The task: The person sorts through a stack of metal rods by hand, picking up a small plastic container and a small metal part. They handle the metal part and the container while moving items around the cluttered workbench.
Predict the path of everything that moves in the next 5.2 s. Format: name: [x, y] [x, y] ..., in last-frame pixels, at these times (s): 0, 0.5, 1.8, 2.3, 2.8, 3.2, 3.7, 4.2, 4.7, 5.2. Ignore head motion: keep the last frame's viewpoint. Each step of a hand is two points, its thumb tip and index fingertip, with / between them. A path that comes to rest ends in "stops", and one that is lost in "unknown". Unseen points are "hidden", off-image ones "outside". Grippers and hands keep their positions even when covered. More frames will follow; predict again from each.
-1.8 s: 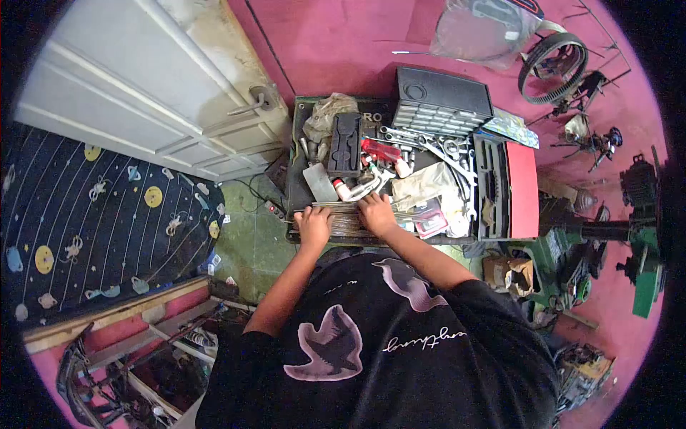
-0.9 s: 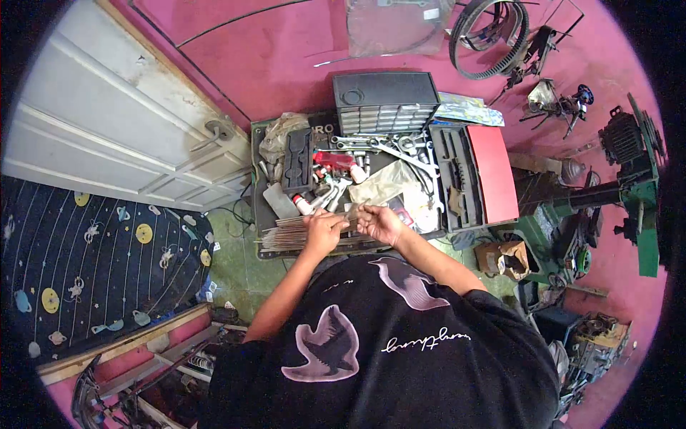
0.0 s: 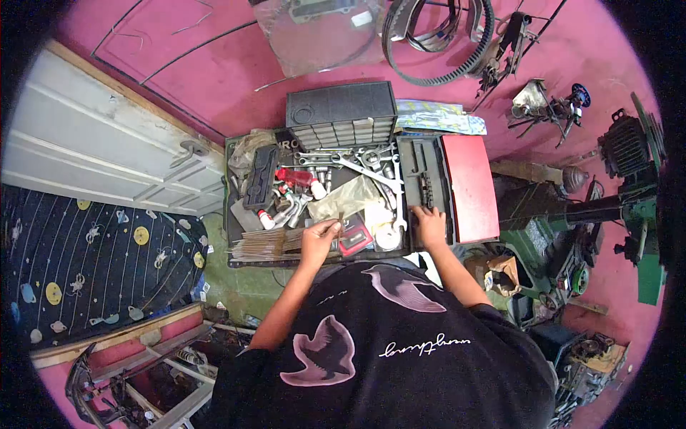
small flat brownish piece: [424, 218] [365, 215] [374, 240] [409, 221] stops
small clear plastic sleeve: hidden hidden hidden [337, 224] [327, 223] [316, 226] [305, 232] [311, 230] [318, 229] [325, 227]
left hand: [338, 226]/[338, 221] [348, 222]/[348, 219] [275, 220]/[279, 218] [334, 231]/[332, 227] [303, 238]/[300, 234] [300, 239]/[292, 233] [293, 243]/[292, 235] [258, 242]/[258, 236] [260, 242]/[259, 241] [304, 231]/[302, 226]
right hand: [419, 220]/[416, 208] [378, 214]/[374, 206] [369, 243]/[371, 239] [334, 226]/[332, 220] [340, 208]/[343, 207] [331, 216]/[336, 217] [323, 225]/[324, 216] [291, 233]/[290, 224] [281, 238]/[283, 232] [345, 220]/[346, 210]

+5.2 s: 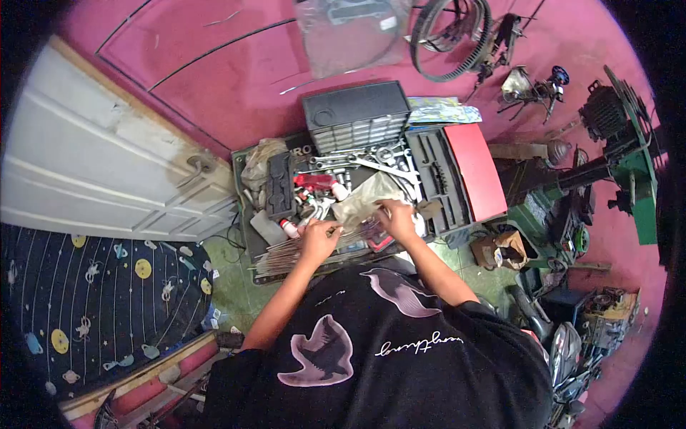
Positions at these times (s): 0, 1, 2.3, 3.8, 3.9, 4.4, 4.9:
small flat brownish piece: [430, 209] [373, 220] [404, 197] [434, 204] stops
small clear plastic sleeve: [361, 223] hidden hidden [351, 226] [350, 226] stops
left hand: [341, 230]/[338, 226] [356, 204]/[356, 201] [378, 222]/[375, 219] [319, 242]/[319, 240] [320, 242]/[320, 238] stops
right hand: [378, 214]/[378, 204] [381, 219]/[386, 219] [409, 203]/[408, 191] [367, 214]/[368, 215] [365, 216]/[368, 217] [367, 217]/[370, 216] [358, 220]/[361, 218]

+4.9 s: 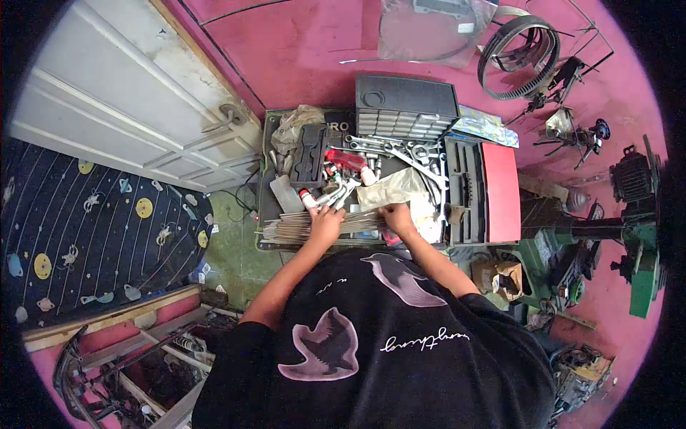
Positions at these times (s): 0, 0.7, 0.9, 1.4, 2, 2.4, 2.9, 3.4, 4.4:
small clear plastic sleeve: [367, 218] hidden hidden hidden [362, 214] [376, 205] [365, 202] [369, 196] hidden
left hand: [341, 219]/[340, 216] [332, 226]/[331, 223] [334, 227]/[332, 224] [334, 223]/[334, 221] [339, 222]/[341, 220] [365, 208]/[363, 203] [356, 197]/[352, 191] [357, 202]/[353, 196] [341, 232]/[341, 226]
right hand: [379, 210]/[382, 209] [376, 217]/[378, 207] [377, 217]/[379, 209] [373, 217]/[368, 207] [377, 212]/[374, 199] [381, 193]/[379, 190] [355, 192]/[354, 183] [377, 177]/[373, 173] [372, 230]/[365, 220]

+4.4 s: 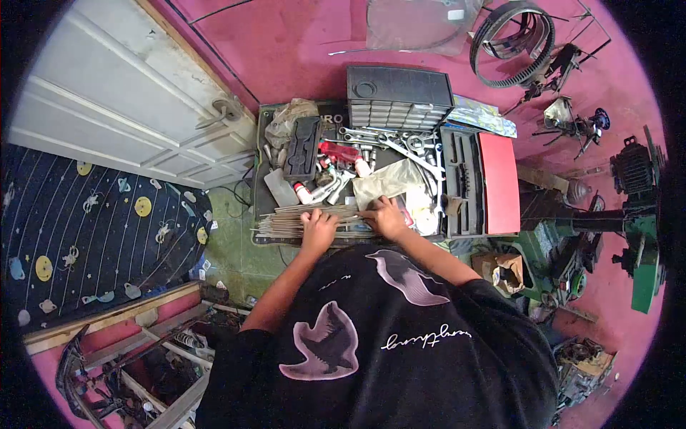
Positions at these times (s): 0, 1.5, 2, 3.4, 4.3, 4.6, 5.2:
small flat brownish piece: [454, 205] [454, 205] [454, 205] [411, 212] [454, 210] [461, 218] [461, 218]
small clear plastic sleeve: hidden hidden [365, 216] hidden hidden [416, 220] [390, 226]
left hand: [336, 225]/[335, 219] [308, 215]/[307, 208] [343, 211]/[343, 204] [397, 209]/[400, 206] [272, 210]/[278, 211] [409, 231]/[403, 229] [383, 244]/[382, 242]
right hand: [367, 222]/[360, 212] [332, 206]/[333, 202] [414, 197]/[421, 184] [412, 209]/[408, 201] [451, 209]/[453, 207] [428, 226]/[423, 217] [404, 208]/[397, 222]

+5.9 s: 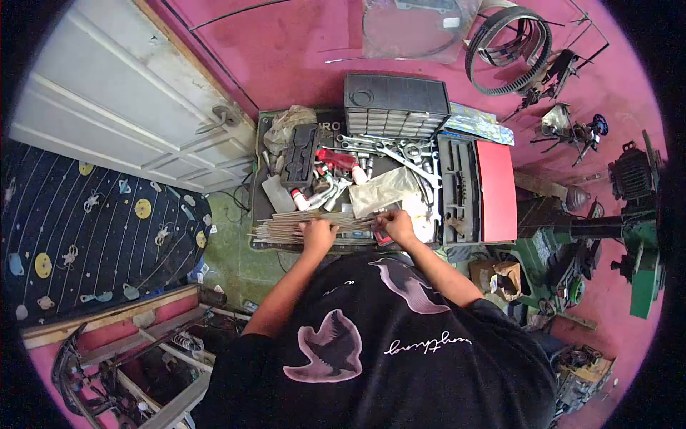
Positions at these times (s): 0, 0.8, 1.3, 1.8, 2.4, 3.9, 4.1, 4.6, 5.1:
small flat brownish piece: [457, 225] [457, 225] [457, 225] [457, 225] [457, 225] [397, 221] [395, 224] [393, 238] [383, 232]
left hand: [338, 228]/[331, 226] [337, 231]/[332, 230] [290, 221]/[288, 215] [292, 221]/[291, 216] [332, 223]/[332, 217] [383, 209]/[383, 202] [386, 216]/[385, 207] [333, 218]/[335, 215] [365, 218]/[366, 214]
right hand: [379, 219]/[380, 218] [364, 226]/[366, 220] [326, 217]/[327, 211] [319, 219]/[319, 212] [374, 216]/[374, 201] [401, 209]/[391, 201] [396, 219]/[390, 218] [389, 239]/[388, 235] [387, 236]/[381, 231]

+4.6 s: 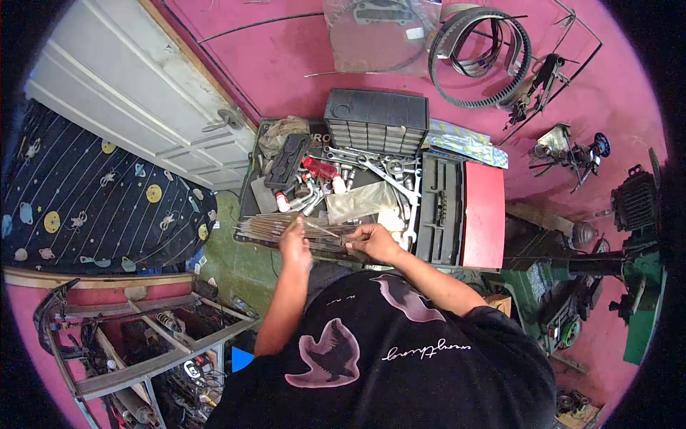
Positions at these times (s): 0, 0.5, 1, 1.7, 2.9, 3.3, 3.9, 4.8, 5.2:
small flat brownish piece: [354, 245] [339, 236] [423, 232] [429, 233] stops
small clear plastic sleeve: hidden hidden hidden [327, 223] [335, 225] [333, 227] [325, 222] [311, 213] [335, 217]
left hand: [299, 218]/[302, 216] [323, 220]/[325, 216] [276, 220]/[275, 215] [320, 232]/[317, 219] [312, 233]/[306, 230] [311, 229]/[308, 228] [309, 237]/[308, 230] [302, 216]/[301, 208] [323, 218]/[321, 215]
right hand: [347, 245]/[347, 241] [340, 239]/[335, 234] [421, 234]/[419, 230] [338, 219]/[338, 216] [353, 219]/[355, 220] [348, 222]/[353, 223] [337, 226]/[341, 222] [316, 221]/[320, 215] [343, 222]/[343, 212]

